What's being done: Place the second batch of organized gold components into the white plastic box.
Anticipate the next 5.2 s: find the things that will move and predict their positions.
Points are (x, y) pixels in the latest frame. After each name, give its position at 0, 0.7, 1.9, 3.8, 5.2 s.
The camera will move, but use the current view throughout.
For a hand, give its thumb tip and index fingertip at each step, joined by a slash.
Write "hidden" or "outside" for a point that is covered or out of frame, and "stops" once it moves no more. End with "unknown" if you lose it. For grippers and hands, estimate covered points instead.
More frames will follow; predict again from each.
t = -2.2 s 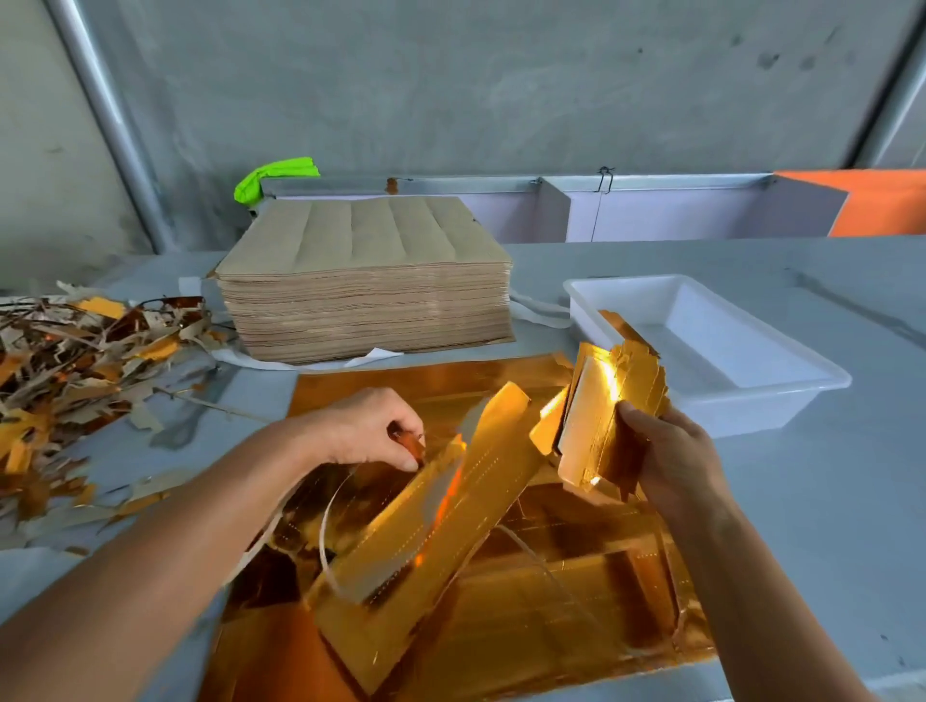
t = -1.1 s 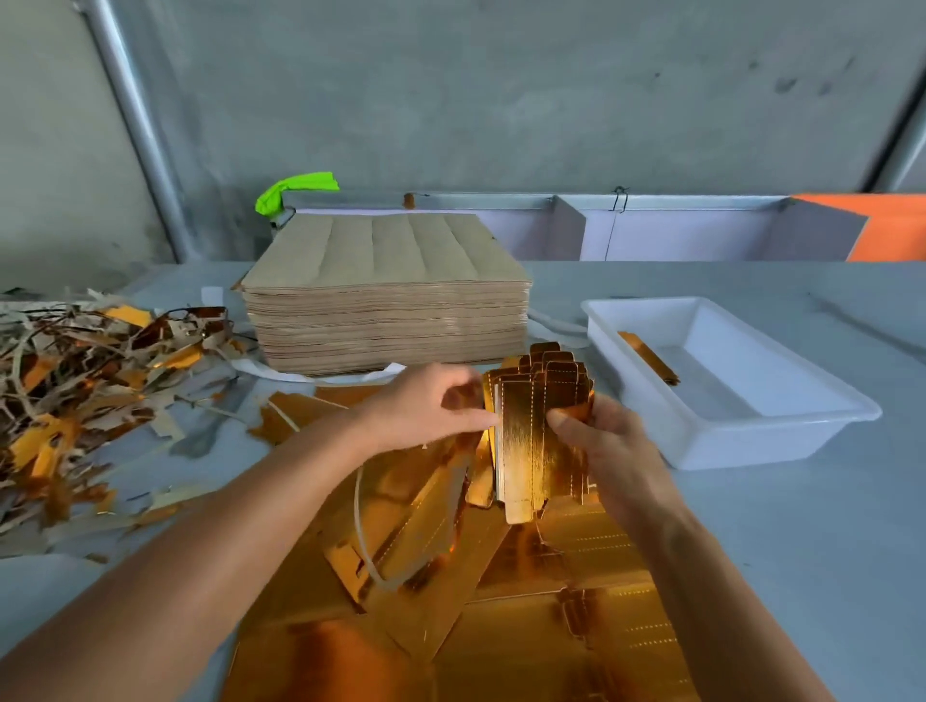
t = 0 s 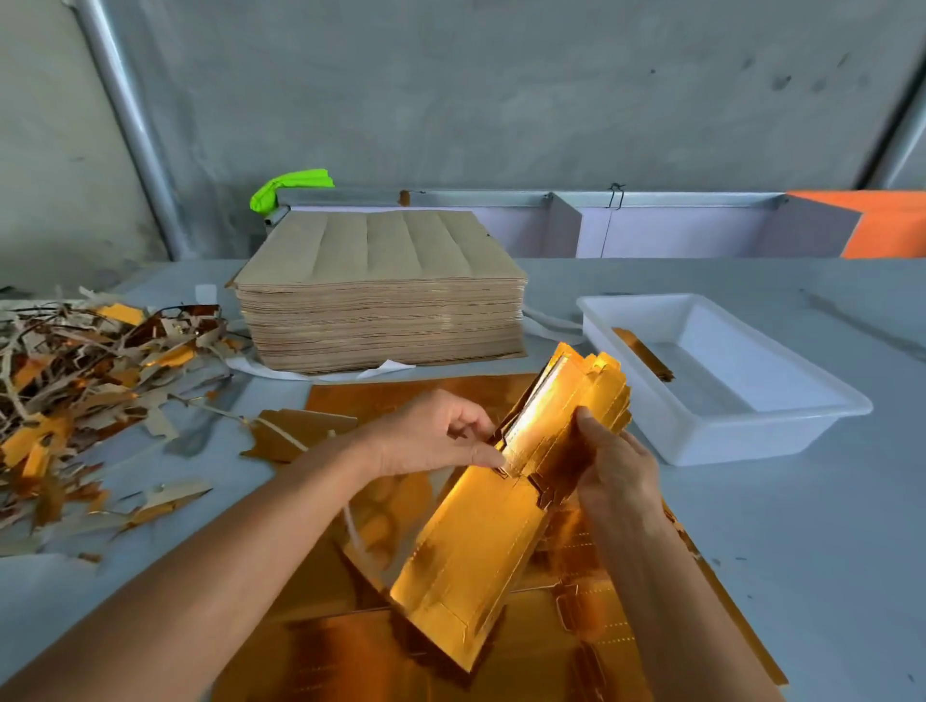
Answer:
stack of gold die-cut components: (570, 412) (581, 426) (501, 512) (635, 408) (560, 375)
partly torn gold sheet section: (460, 557) (459, 597) hidden hidden hidden
ragged gold sheet remnant: hidden hidden (374, 579) (395, 541) (441, 561)
left hand: (504, 455)/(502, 442) (481, 512)/(489, 490) (430, 405)/(435, 412) (417, 389)/(416, 395) (463, 411)/(487, 415)
right hand: (571, 411)/(579, 412) (587, 428)/(590, 442) (510, 490)/(493, 474) (639, 403)/(643, 397) (575, 376)/(572, 372)

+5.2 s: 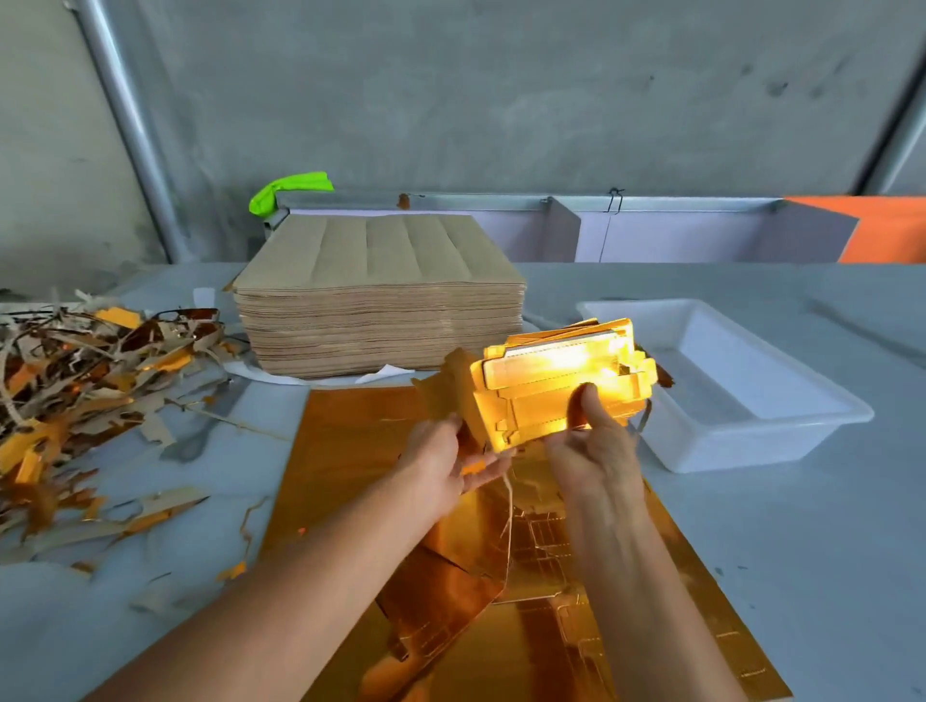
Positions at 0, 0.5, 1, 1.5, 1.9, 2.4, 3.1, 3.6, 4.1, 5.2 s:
stack of gold die-cut components: (561, 382) (608, 379) (685, 384) (518, 393) (520, 418) (461, 397) (470, 365) (542, 392) (515, 459) (451, 452)
ragged gold sheet remnant: (441, 572) (441, 569) (367, 583) (399, 594) (400, 596) (355, 621) (355, 621) (355, 621) (355, 621) (336, 614)
left hand: (463, 417)/(487, 421) (450, 421)/(451, 430) (394, 384)/(387, 394) (475, 420)/(488, 409) (467, 402)/(493, 399) (448, 399)/(448, 391) (452, 378)/(458, 366) (380, 385)/(380, 379) (398, 486)/(363, 459) (424, 386)/(417, 406)
right hand: (577, 383)/(573, 379) (620, 376)/(625, 373) (688, 383)/(686, 385) (528, 386)/(533, 372) (529, 396)/(544, 387) (531, 422)/(523, 435) (505, 399)/(553, 369) (526, 382)/(555, 380) (495, 450)/(522, 435) (450, 455)/(456, 438)

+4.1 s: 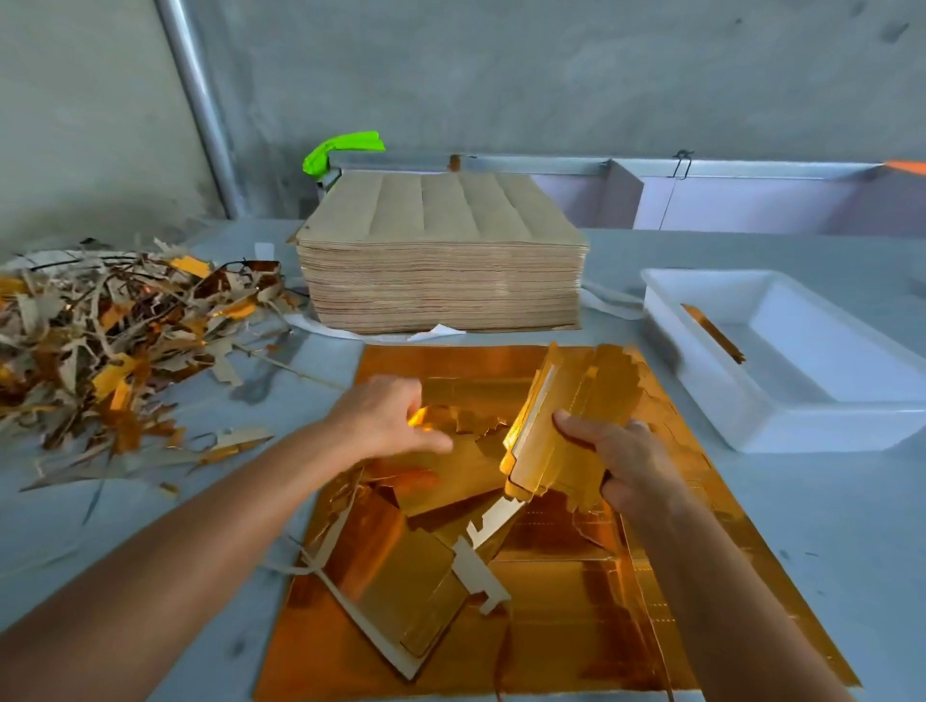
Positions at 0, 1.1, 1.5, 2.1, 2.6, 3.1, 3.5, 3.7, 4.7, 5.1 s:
stack of gold die-cut components: (572, 423) (509, 409) (600, 385) (642, 398) (528, 439) (577, 396) (647, 386) (680, 381) (456, 450) (556, 408)
ragged gold sheet remnant: (405, 557) (399, 549) (392, 506) (396, 503) (411, 485) (435, 485) (418, 483) (438, 515) hidden hidden
bunch of thin gold scrap strips: hidden hidden hidden hidden hidden hidden hidden hidden (359, 468) (373, 439)
left hand: (451, 441)/(418, 412) (485, 342)/(476, 362) (518, 379)/(510, 348) (467, 424)/(476, 398) (443, 440)/(437, 411) (505, 446)/(511, 433) (532, 528)/(544, 513) (500, 460)/(500, 432) (401, 417)/(405, 381) (392, 379)/(397, 365)
right hand: (552, 412)/(580, 399) (510, 412)/(516, 395) (581, 380)/(602, 359) (620, 393)/(640, 379) (515, 436)/(530, 413) (567, 387)/(585, 379) unknown

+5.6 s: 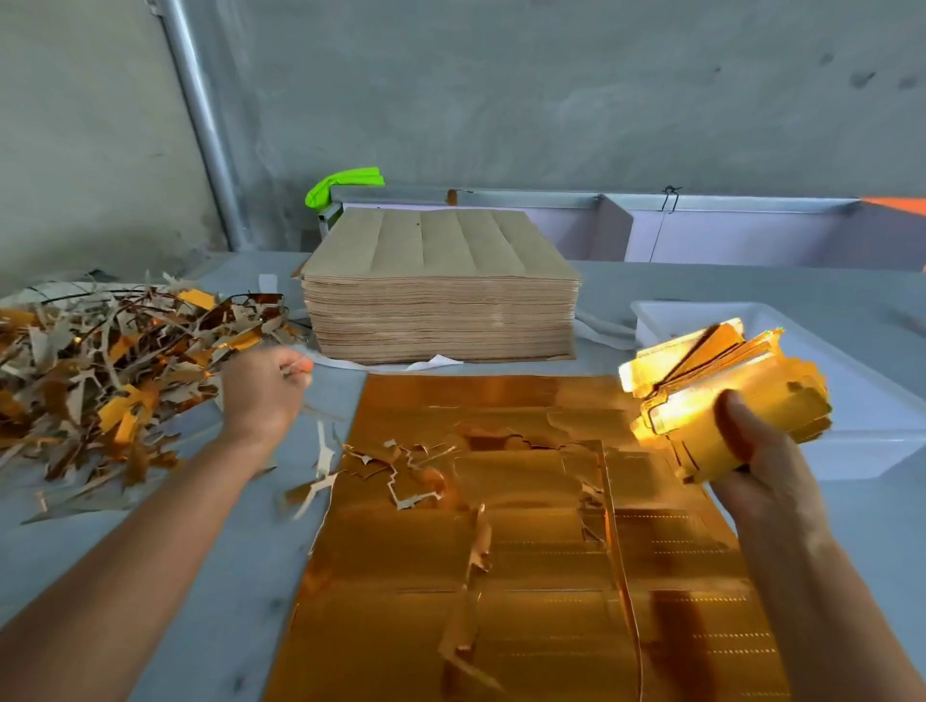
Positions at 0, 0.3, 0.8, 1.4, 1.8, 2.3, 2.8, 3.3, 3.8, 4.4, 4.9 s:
stack of gold die-cut components: (723, 401) (754, 418) (747, 441) (696, 436) (641, 415) (556, 414) (493, 425) (491, 435) (475, 433) (482, 407) (485, 420)
bunch of thin gold scrap strips: (318, 470) (409, 496) (386, 476) (353, 562) (295, 355) outside (261, 369) hidden hidden hidden hidden
left hand: (301, 373)/(303, 362) (468, 431)/(450, 373) (431, 362)/(439, 369) (470, 555)/(469, 544) (294, 276)/(285, 293) outside (306, 499)/(286, 455) (99, 362)/(112, 353) (435, 371)/(428, 402) (471, 429)/(470, 418) (482, 435)/(481, 424)
right hand: (719, 391)/(722, 387) (747, 409)/(755, 399) (739, 431)/(749, 417) (685, 430)/(693, 417) (630, 410)/(634, 395) (547, 407)/(541, 383) (489, 416)/(490, 397) (487, 429)/(496, 409) (481, 423)/(496, 400) (495, 417)/(486, 403) (509, 356)/(479, 376)

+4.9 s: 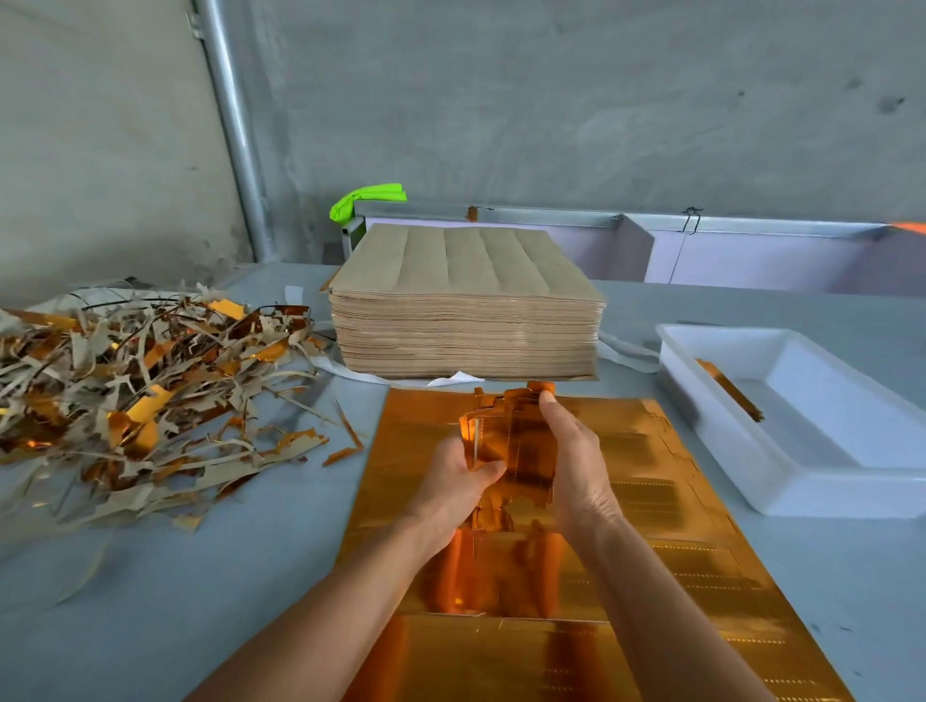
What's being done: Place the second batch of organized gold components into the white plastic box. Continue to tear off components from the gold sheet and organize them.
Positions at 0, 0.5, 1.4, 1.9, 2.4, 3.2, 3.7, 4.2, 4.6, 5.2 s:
stack of gold die-cut components: (511, 441) (515, 450) (517, 440) (529, 470) (527, 468) (575, 408) (658, 359) (745, 335) (725, 371) (717, 376)
left hand: (505, 456)/(505, 444) (512, 454)/(510, 441) (492, 468)/(502, 452) (495, 450)/(511, 443) (494, 462)/(502, 444) (549, 430)/(544, 425) (635, 376)/(637, 374) (733, 346)/(724, 328) (721, 376)/(710, 398) (709, 383)/(702, 394)
right hand: (539, 379)/(507, 397) (553, 368)/(524, 379) (543, 457)/(521, 459) (564, 468)/(560, 440) (564, 471)/(553, 455) (583, 434)/(577, 426) (670, 377)/(674, 360) (768, 354)/(780, 340) (747, 395)/(745, 383) (740, 404)/(731, 405)

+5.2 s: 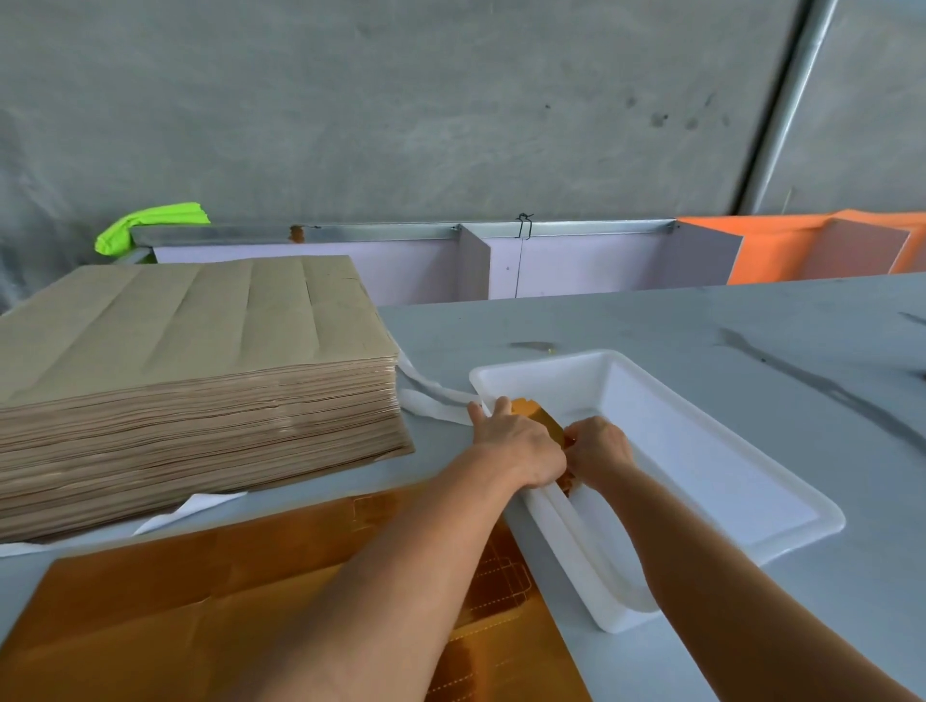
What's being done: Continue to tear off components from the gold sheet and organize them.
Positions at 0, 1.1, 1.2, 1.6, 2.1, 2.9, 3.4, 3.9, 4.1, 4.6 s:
stack of gold die-cut components: (541, 431) (528, 513) stops
large gold die-cut sheet: (304, 615) (304, 615) (304, 615) (304, 615) (304, 615) outside outside outside outside outside
left hand: (531, 447)/(525, 465) (279, 677)/(285, 587) outside/(254, 640) outside/(232, 697) outside outside/(251, 684) outside/(255, 678) (271, 659)/(266, 583) (294, 515)/(255, 424) (296, 418)/(299, 422)
right hand: (573, 456)/(564, 459) (467, 610)/(475, 579) (476, 651)/(505, 607) (497, 664)/(515, 610) (368, 686)/(394, 618) (508, 599)/(509, 594) (496, 561)/(499, 518) (484, 517)/(479, 514) (442, 495)/(431, 505) (379, 532)/(361, 575)

